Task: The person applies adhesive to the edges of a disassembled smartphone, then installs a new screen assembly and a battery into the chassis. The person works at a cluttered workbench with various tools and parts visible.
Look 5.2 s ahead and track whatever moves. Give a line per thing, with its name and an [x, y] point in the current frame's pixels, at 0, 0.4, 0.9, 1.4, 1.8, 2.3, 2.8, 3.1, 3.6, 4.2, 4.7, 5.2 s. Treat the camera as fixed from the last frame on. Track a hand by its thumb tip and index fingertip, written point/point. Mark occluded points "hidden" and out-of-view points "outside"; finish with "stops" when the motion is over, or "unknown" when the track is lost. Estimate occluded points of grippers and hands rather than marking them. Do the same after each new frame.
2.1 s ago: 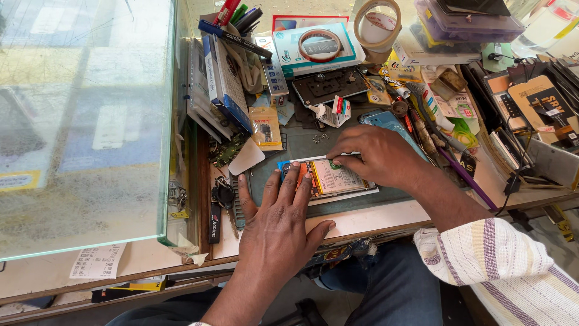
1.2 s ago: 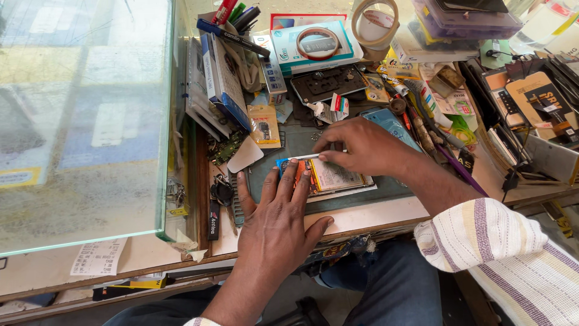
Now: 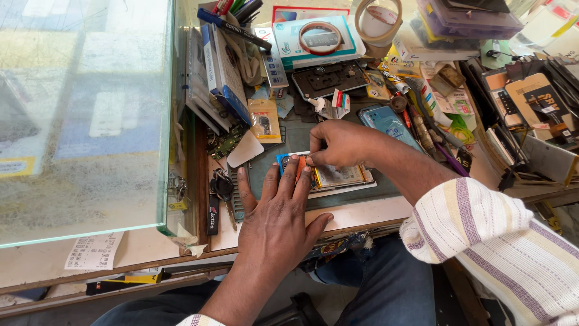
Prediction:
left hand: [328, 213]/[303, 161] [329, 213]/[299, 160] [328, 215]/[301, 164] [337, 226]/[313, 169] [337, 229]/[308, 171] [336, 227]/[299, 167] [338, 228]/[302, 163] [335, 226]/[301, 166] [343, 240]/[304, 172] [342, 241]/[301, 172] [331, 225]/[298, 170] [337, 237]/[316, 199]
right hand: [311, 164]/[318, 159] [308, 163]/[318, 158] [317, 170]/[322, 164] [315, 168]/[321, 164] [314, 165]/[321, 160] [320, 179]/[329, 170] [314, 169]/[324, 163] [304, 166]/[322, 160] [296, 158]/[318, 158] [313, 170]/[311, 152] [349, 198]/[319, 147] [350, 200]/[320, 149]

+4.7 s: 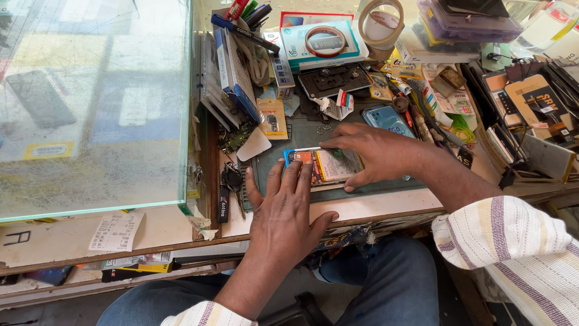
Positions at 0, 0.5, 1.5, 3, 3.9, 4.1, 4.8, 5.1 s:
opened smartphone chassis: [329, 167] [332, 166] [365, 128] [345, 313] [346, 317] [344, 318] [337, 318] [338, 316]
white and yellow phone battery: [338, 164] [340, 164] [377, 135] outside outside outside outside outside
left hand: [333, 214]/[303, 163] [338, 225]/[319, 190] [349, 226]/[320, 184] [343, 292]/[348, 286] [341, 292]/[347, 289] [338, 290]/[346, 286] [338, 288]/[342, 286] [348, 294]/[346, 288]
right hand: [351, 191]/[323, 143] [352, 193]/[324, 145] [380, 169]/[368, 116] [357, 276]/[354, 266] [365, 272]/[351, 260] [364, 276]/[348, 260] [359, 284]/[345, 264] [357, 285]/[350, 275]

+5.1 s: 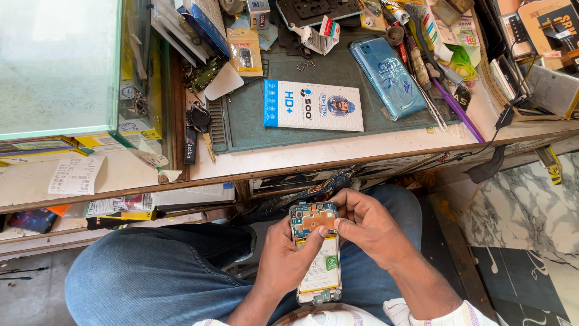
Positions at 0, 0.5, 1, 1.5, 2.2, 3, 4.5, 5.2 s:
left hand: [323, 230]/[323, 225] [324, 229]/[321, 227] [321, 226]/[320, 226] [315, 222]/[318, 224] [312, 219]/[320, 222] [317, 223]/[316, 219] [316, 223]/[319, 221] [309, 219]/[316, 218]
right hand: [335, 223]/[328, 213] [332, 225]/[327, 215] [329, 219]/[325, 212] [336, 216]/[322, 201] [336, 222]/[322, 200] [331, 231]/[323, 215] [329, 224]/[320, 208] [336, 224]/[321, 206]

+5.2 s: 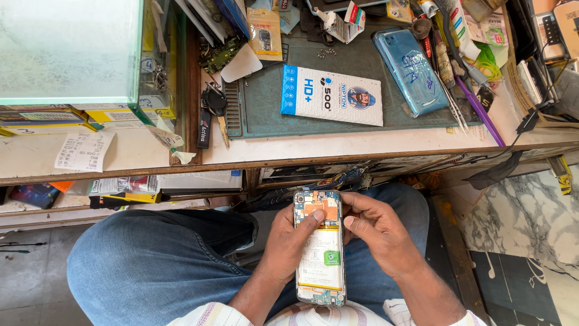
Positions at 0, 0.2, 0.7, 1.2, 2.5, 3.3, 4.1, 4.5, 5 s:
opened smartphone chassis: [319, 246] [319, 246] [322, 244] [323, 243] [317, 243] [307, 232] [299, 231] [297, 226] [303, 230]
white and yellow phone battery: [321, 258] [321, 258] [324, 256] [325, 255] [320, 256] [314, 242] [314, 243] [335, 221] [363, 108]
left hand: [320, 213]/[326, 212] [319, 214]/[326, 213] [325, 216]/[327, 211] [302, 205]/[337, 210] [316, 212]/[338, 219] [297, 204]/[326, 198] [286, 203]/[317, 197] [277, 200]/[309, 193] [278, 198]/[322, 195]
right hand: [347, 220]/[332, 200] [345, 218]/[332, 200] [345, 215]/[335, 196] [342, 211]/[331, 194] [333, 228]/[334, 219] [326, 243]/[337, 231] [323, 250]/[335, 241] [349, 218]/[361, 208] [369, 102]/[380, 87]

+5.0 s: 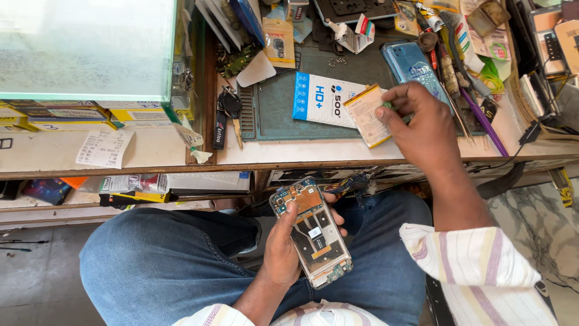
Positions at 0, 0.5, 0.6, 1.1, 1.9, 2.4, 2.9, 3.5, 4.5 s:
opened smartphone chassis: [311, 233] [317, 239] [318, 239] [320, 242] [322, 245] [324, 246] [322, 248] [321, 246] [334, 250]
left hand: [287, 201]/[330, 199] [278, 205]/[335, 209] [278, 207]/[334, 211] [281, 211]/[338, 221] [291, 215]/[341, 228] [280, 211]/[343, 220] [281, 210]/[343, 223] [320, 212]/[336, 208] [326, 206]/[351, 211]
right hand: [377, 110]/[389, 96] [341, 201]/[337, 189] [341, 201]/[336, 189] [338, 199]/[333, 196] [336, 198]/[335, 199] [345, 209]/[328, 184] [335, 212]/[320, 194] [336, 218]/[319, 189] [350, 208]/[329, 187]

